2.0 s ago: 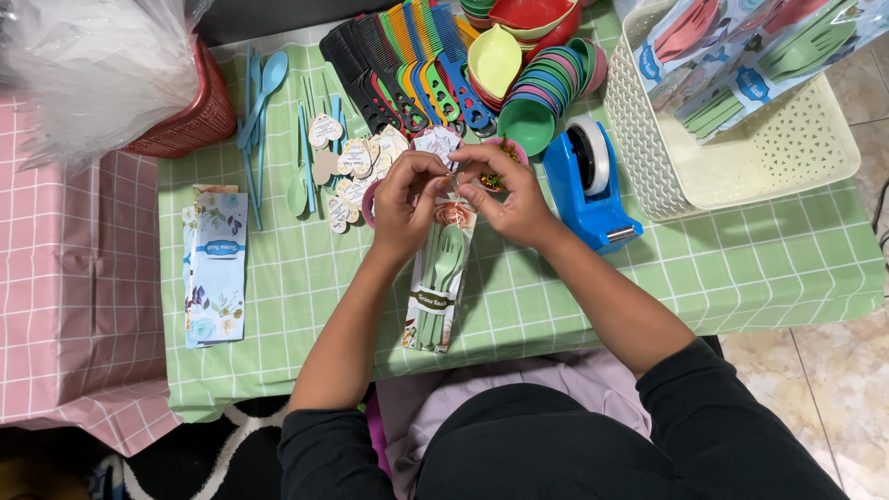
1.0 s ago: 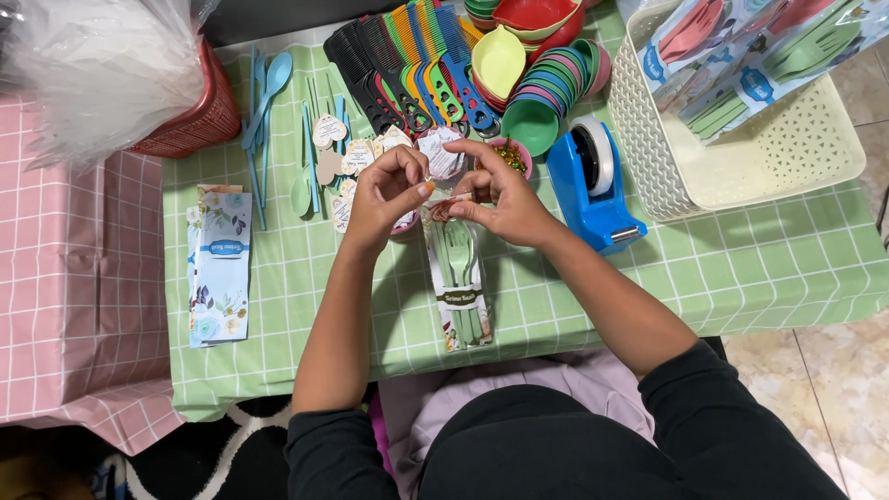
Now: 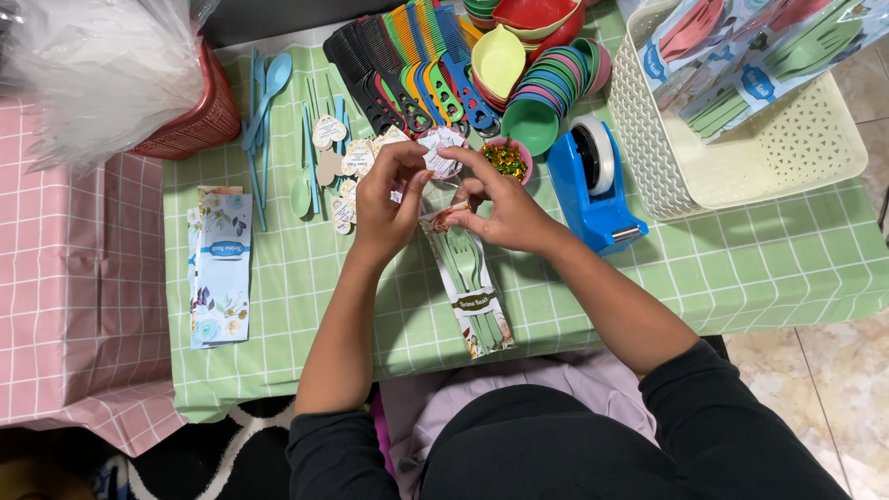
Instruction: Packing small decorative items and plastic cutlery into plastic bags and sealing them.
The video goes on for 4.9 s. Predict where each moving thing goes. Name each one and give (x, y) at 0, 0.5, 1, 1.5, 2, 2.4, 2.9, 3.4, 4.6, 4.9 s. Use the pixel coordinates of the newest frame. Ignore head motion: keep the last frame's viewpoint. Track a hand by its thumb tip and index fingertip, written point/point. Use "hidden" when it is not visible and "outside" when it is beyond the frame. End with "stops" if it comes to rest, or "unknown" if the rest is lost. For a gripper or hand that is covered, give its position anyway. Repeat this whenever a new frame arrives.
clear bag of green cutlery with floral card: (467, 281) (469, 262) (473, 234) (469, 234) (472, 232) (468, 230) (468, 194) (468, 184) (509, 134) (530, 127)
left hand: (426, 169)/(423, 152) (414, 156)/(401, 133) (442, 172)/(445, 158) (434, 167)/(439, 153) (438, 170)/(443, 154) (428, 169)/(426, 155) (448, 175)/(421, 127) (434, 171)/(416, 140) (488, 203)/(458, 139) (481, 198)/(445, 132)
right hand: (446, 221)/(443, 152) (457, 189)/(462, 129) (476, 159)/(477, 151) (482, 155)/(470, 148) (485, 152)/(476, 146) (477, 163)/(482, 118) (473, 166)/(496, 99) (477, 162)/(499, 95) (540, 123)/(536, 119) (570, 114)/(573, 110)

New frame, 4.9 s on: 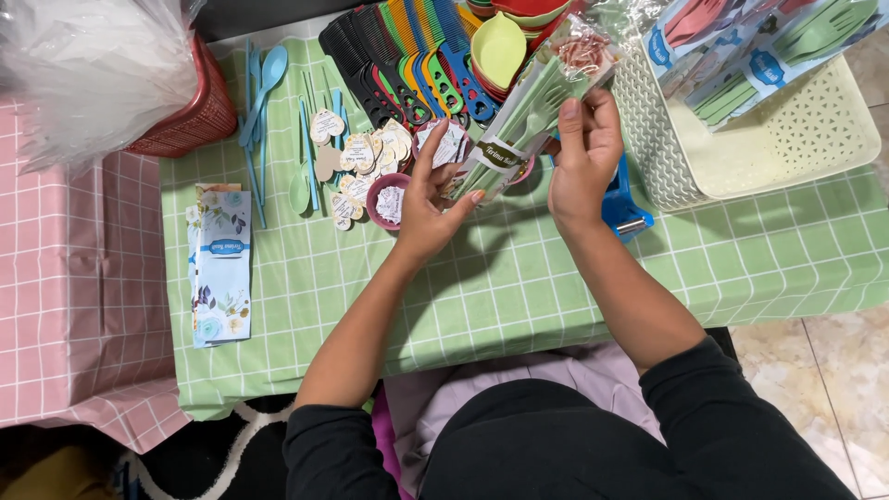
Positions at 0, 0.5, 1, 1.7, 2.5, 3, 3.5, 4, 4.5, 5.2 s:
clear bag of green cutlery with floral card: (531, 117) (532, 127) (533, 135) (538, 126) (540, 127) (540, 144) (520, 108) (518, 113) (521, 112) (519, 126)
left hand: (482, 191)/(444, 123) (480, 189)/(455, 133) (481, 202)/(465, 138) (488, 202)/(468, 136) (485, 198)/(466, 137) (477, 195)/(476, 163) (451, 174)/(453, 152) (455, 178)/(461, 154) (453, 180)/(463, 156) (447, 175)/(459, 156)
right hand: (572, 103)/(575, 99) (580, 105)/(578, 105) (569, 110)/(582, 78) (585, 101)/(587, 75) (622, 89)/(597, 60) (658, 91)/(639, 92) (564, 109)/(616, 80) (535, 114)/(552, 81) (536, 119)/(559, 87) (562, 108)/(559, 92)

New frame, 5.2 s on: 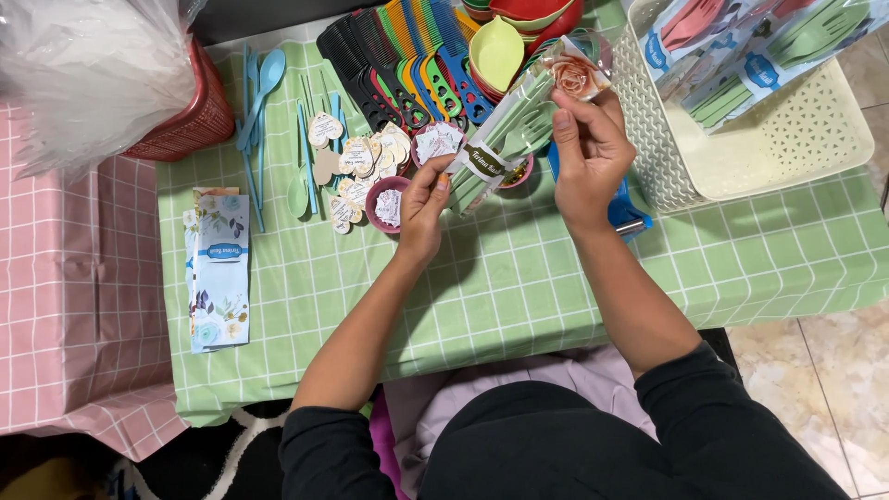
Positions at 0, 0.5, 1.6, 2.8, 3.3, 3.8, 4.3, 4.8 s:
clear bag of green cutlery with floral card: (517, 128) (514, 127) (538, 131) (456, 265) (456, 262) (460, 266) (441, 278) (441, 278)
left hand: (445, 178)/(458, 159) (441, 177)/(452, 158) (456, 184)/(466, 167) (443, 302)/(452, 267) (458, 307)/(451, 254) (476, 322)/(449, 248) (585, 318)/(591, 270) (611, 300)/(623, 250)
right hand: (560, 110)/(558, 94) (568, 108)/(567, 93) (613, 108)/(657, 63) (742, 233)/(732, 222) (643, 226)/(648, 198) (631, 218)/(632, 190) (623, 213)/(638, 185) (627, 210)/(639, 193)

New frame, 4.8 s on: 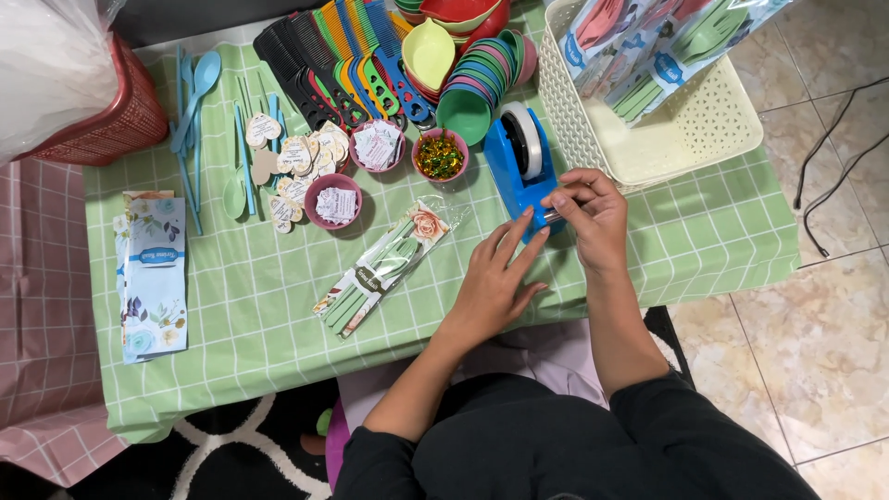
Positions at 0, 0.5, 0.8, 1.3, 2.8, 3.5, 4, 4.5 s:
right hand: (553, 195)/(563, 179) (557, 194)/(566, 179) (550, 209)/(556, 169) (563, 209)/(574, 142) (563, 229)/(600, 173) (563, 226)/(597, 183) (564, 225)/(596, 188) (564, 225)/(594, 192)

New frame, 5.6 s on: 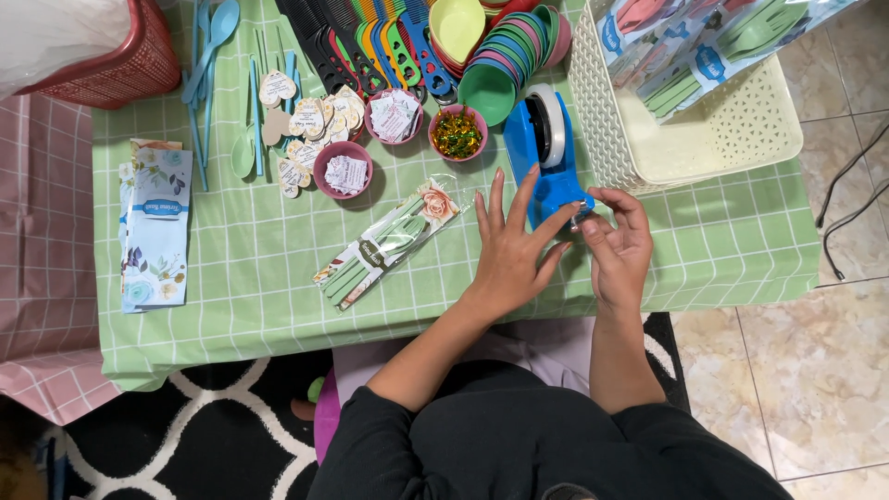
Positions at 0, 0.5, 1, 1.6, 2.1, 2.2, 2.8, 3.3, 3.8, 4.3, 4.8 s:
left hand: (567, 240)/(578, 206) (564, 241)/(578, 207) (562, 236)/(576, 200) (561, 236)/(576, 202) (559, 234)/(577, 205) (559, 233)/(575, 205) (560, 240)/(576, 202) (559, 240)/(574, 201) (565, 248)/(578, 206) (569, 252)/(579, 206) (493, 252)/(494, 221)
right hand: (589, 219)/(610, 191) (623, 216)/(574, 222) (579, 216)/(572, 228) (575, 213)/(569, 226) (576, 214)/(569, 227) (575, 214)/(569, 226) (577, 215)/(571, 226) (571, 221)/(567, 232) (591, 224)/(582, 240) (614, 234)/(595, 250) (608, 240)/(601, 234)

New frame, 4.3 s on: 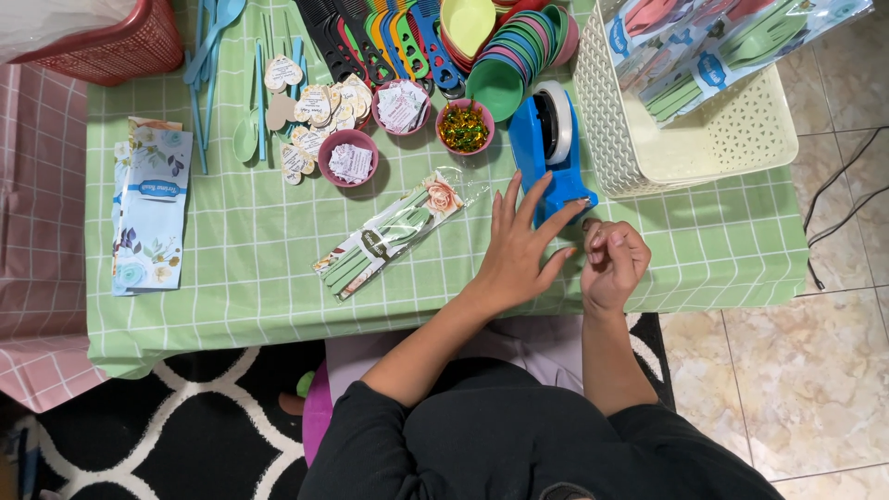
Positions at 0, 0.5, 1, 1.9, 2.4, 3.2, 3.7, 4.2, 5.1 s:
clear bag of green cutlery with floral card: (389, 235) (389, 235) (403, 232) (424, 203) (413, 115) (438, 61) (416, 58) (403, 45) (387, 37)
left hand: (570, 248)/(583, 202) (496, 245)/(498, 214) (415, 249)/(404, 200) (395, 210)/(413, 185) (385, 54)/(386, 39) (430, 109)/(431, 74) outside (379, 2)/outside outside
right hand: (615, 232)/(595, 247) (608, 238)/(601, 232) (578, 250)/(592, 227) (451, 151)/(538, 26) (409, 46)/outside outside outside outside (461, 2)/outside

